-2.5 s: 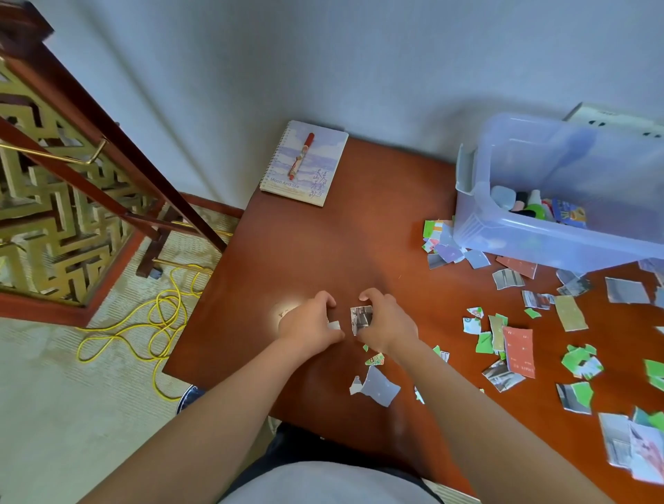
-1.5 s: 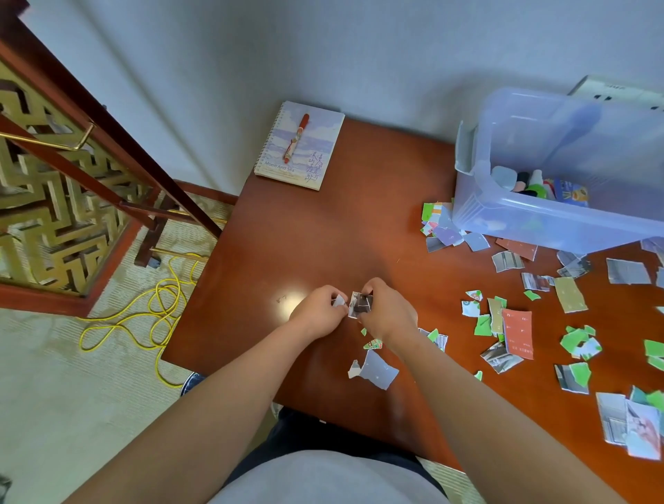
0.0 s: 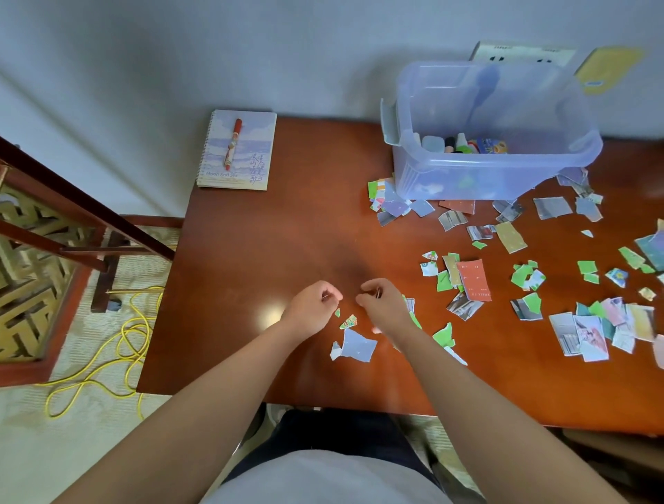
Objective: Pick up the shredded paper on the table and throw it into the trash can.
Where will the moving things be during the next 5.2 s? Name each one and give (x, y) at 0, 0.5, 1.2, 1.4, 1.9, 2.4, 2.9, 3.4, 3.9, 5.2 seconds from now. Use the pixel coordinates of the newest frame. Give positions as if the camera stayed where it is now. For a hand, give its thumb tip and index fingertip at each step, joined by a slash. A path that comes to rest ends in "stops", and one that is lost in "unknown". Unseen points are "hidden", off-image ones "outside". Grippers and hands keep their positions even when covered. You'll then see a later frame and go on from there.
grey printed paper scrap: (376, 293) (365, 317) (375, 305) (377, 302) (383, 327) (370, 332) (363, 343) (371, 342) (365, 343) (150, 426)
pale blue paper scrap: (358, 346) (358, 346) (358, 346) (358, 346) (358, 346) (354, 344) (352, 347) (361, 358) (351, 358) (129, 435)
left hand: (330, 297)/(340, 297) (336, 309)/(338, 302) (335, 310)/(336, 311) (335, 311)/(334, 314) (330, 319)/(344, 326) (342, 330)/(336, 332) (335, 349)/(336, 339) (334, 346)/(339, 340) (335, 350)/(332, 340) (99, 432)/(103, 422)
right hand: (361, 297)/(360, 288) (359, 315)/(352, 312) (361, 311)/(360, 314) (355, 313)/(359, 313) (367, 309)/(365, 315) (349, 351)/(361, 329) (350, 337)/(362, 336) (356, 344)/(369, 352) (353, 348)/(360, 353) (121, 428)/(114, 430)

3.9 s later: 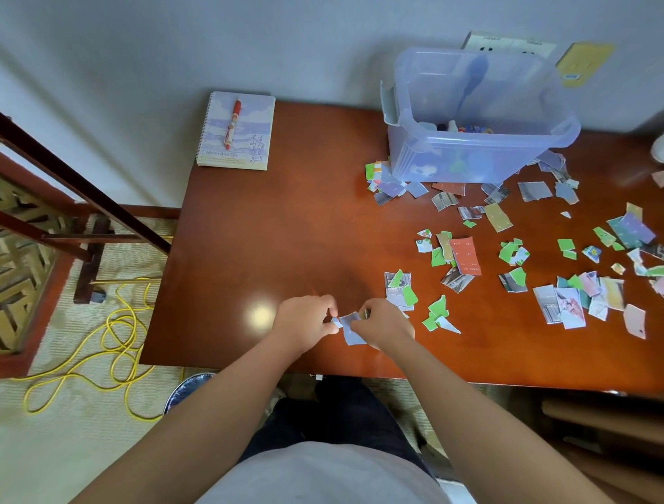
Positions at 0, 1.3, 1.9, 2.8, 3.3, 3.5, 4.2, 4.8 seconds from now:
grey printed paper scrap: (365, 313) (156, 395) (184, 430) hidden hidden hidden hidden hidden
pale blue paper scrap: (352, 328) (134, 404) (176, 440) (169, 427) hidden hidden hidden hidden
left hand: (337, 320)/(333, 312) (103, 401)/(107, 393) (159, 429)/(167, 426) (156, 441)/(165, 430) (115, 426)/(120, 426) (105, 395)/(112, 388) (290, 293)/(298, 292) (391, 296)/(396, 288)
right hand: (354, 319)/(361, 322) (125, 397)/(119, 398) (161, 435)/(162, 433) (180, 407)/(185, 408) (139, 420)/(129, 417) (136, 392)/(132, 384) (324, 303)/(316, 295) (422, 286)/(419, 272)

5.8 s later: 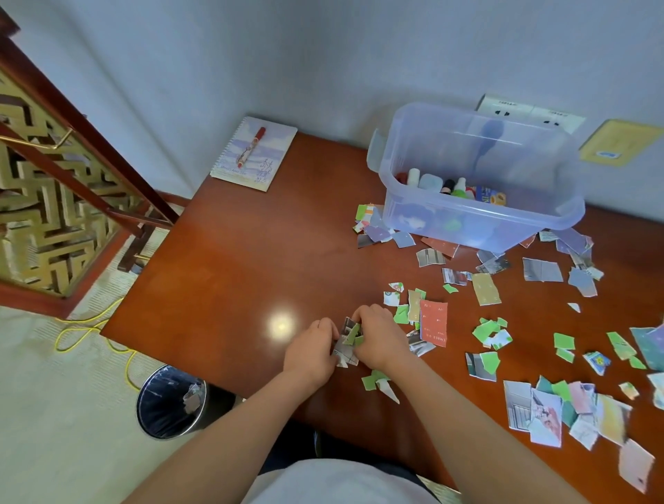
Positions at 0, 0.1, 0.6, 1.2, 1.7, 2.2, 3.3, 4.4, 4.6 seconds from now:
bunch of green and grey paper scraps: (348, 342) (349, 342) (357, 335) (332, 322) (321, 328) (320, 319) (355, 232) (352, 258) (347, 259)
purple paper scrap: (378, 231) (378, 231) (378, 231) (378, 231) (378, 231) (378, 231) (376, 223) (362, 267) (362, 261)
left hand: (337, 351)/(335, 335) (336, 350)/(334, 335) (351, 327)/(348, 333) (330, 301)/(335, 311) (324, 313)/(325, 322) (329, 301)/(325, 310) (352, 212)/(359, 210) (361, 237)/(353, 251) (355, 231)/(344, 252)
right hand: (359, 345)/(353, 322) (360, 347)/(355, 325) (356, 333)/(362, 326) (350, 307)/(338, 318) (350, 344)/(341, 339) (342, 313)/(348, 309) (360, 245)/(357, 230) (370, 258)/(361, 254) (379, 254)/(373, 244)

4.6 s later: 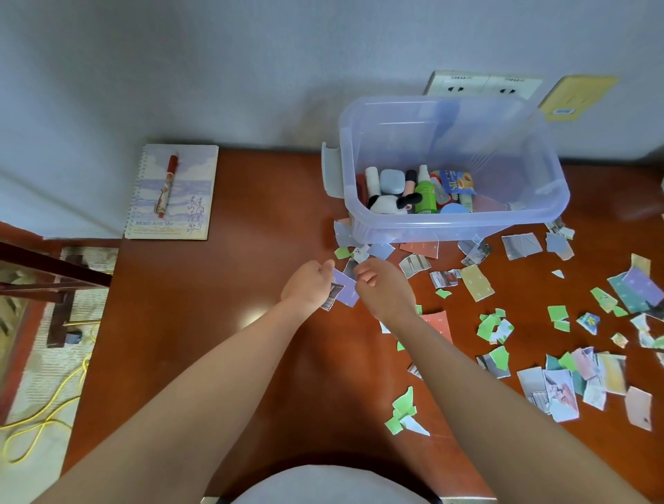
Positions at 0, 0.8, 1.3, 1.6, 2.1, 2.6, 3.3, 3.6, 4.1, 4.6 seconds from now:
bunch of green and grey paper scraps: (331, 296) (325, 301) (326, 295) (325, 285) (316, 283) (309, 291) (316, 302) (326, 314) (384, 345) (397, 353)
purple paper scrap: (345, 288) (341, 283) (335, 278) (329, 288) (319, 284) hidden hidden hidden hidden hidden
left hand: (329, 261)/(325, 289) (319, 260)/(317, 287) (324, 251)/(317, 278) (319, 246)/(323, 277) (321, 258)/(311, 276) (314, 251)/(310, 277) (329, 272)/(318, 285) (337, 289)/(344, 295) (392, 316)/(389, 313) (409, 337)/(406, 313)
right hand: (365, 282)/(354, 272) (339, 291)/(355, 275) (338, 285)/(348, 281) (330, 289)/(327, 288) (345, 285)/(363, 272) (353, 279)/(356, 267) (361, 300)/(355, 282) (360, 294)/(356, 297) (421, 321)/(425, 317) (417, 343)/(415, 324)

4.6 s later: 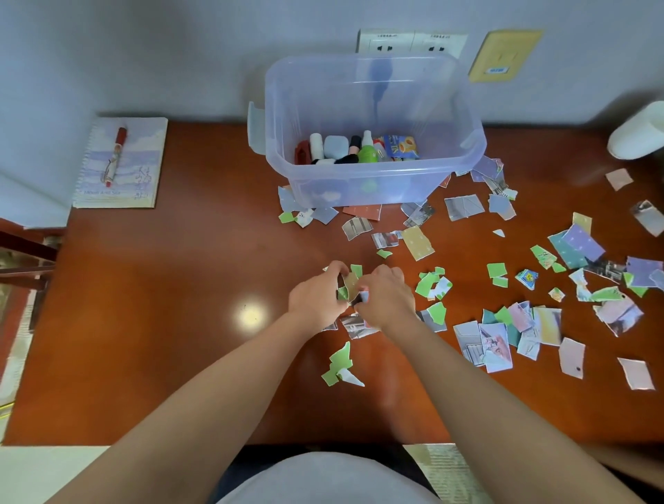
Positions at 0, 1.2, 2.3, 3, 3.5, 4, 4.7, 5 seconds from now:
bunch of green and grey paper scraps: (335, 310) (310, 305) (73, 425) (92, 491) (166, 455) (168, 438) stops
purple paper scrap: hidden hidden hidden hidden (126, 489) (139, 463) hidden hidden
red paper scrap: hidden (334, 309) (2, 457) outside (119, 468) (136, 452) hidden hidden
left hand: (347, 294)/(346, 272) (317, 278)/(323, 289) outside outside (102, 465)/(110, 462) (112, 473)/(133, 465) (42, 494)/(59, 482) outside
right hand: (356, 300)/(357, 284) (325, 290)/(328, 280) outside (10, 499)/outside (117, 459)/(100, 466) (139, 443)/(145, 428) (45, 491)/(37, 482) outside

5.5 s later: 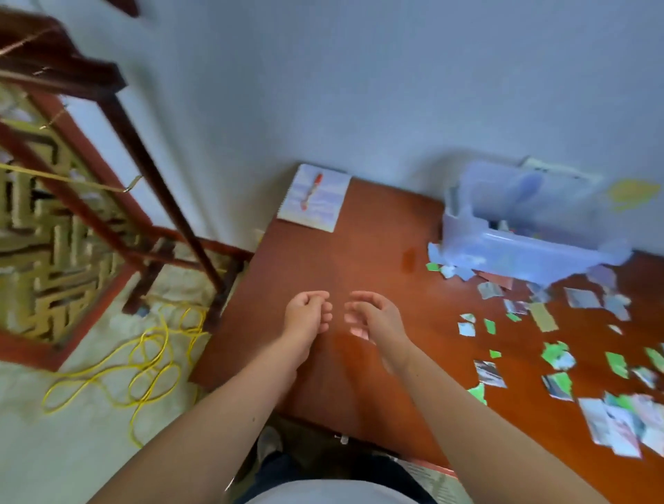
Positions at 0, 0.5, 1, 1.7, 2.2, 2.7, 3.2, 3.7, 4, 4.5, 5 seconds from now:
dark striped paper scrap: (490, 374) (502, 375) (511, 375) (506, 378) (535, 391) hidden hidden hidden hidden hidden hidden
bunch of green and white paper scraps: (477, 394) (477, 394) (477, 394) (485, 402) (480, 410) (475, 406) (478, 411) (475, 414) (474, 414) (451, 385) hidden
left hand: (317, 300)/(328, 295) (431, 326)/(439, 322) (481, 383)/(484, 371) (482, 396)/(481, 392) (454, 375)/(468, 375) (473, 411)/(462, 396) (467, 411)/(466, 408) (465, 408)/(460, 406) (462, 408)/(459, 404) (454, 381)/(449, 391) (479, 389)/(475, 398)
right hand: (355, 308)/(348, 298) (479, 340)/(478, 330) (501, 380)/(495, 359) (490, 380)/(491, 360) (506, 372)/(507, 380) (479, 410)/(474, 392) (480, 408)/(474, 396) (483, 408)/(475, 408) (484, 408)/(471, 406) (487, 398)/(482, 399) (494, 409)/(490, 408)

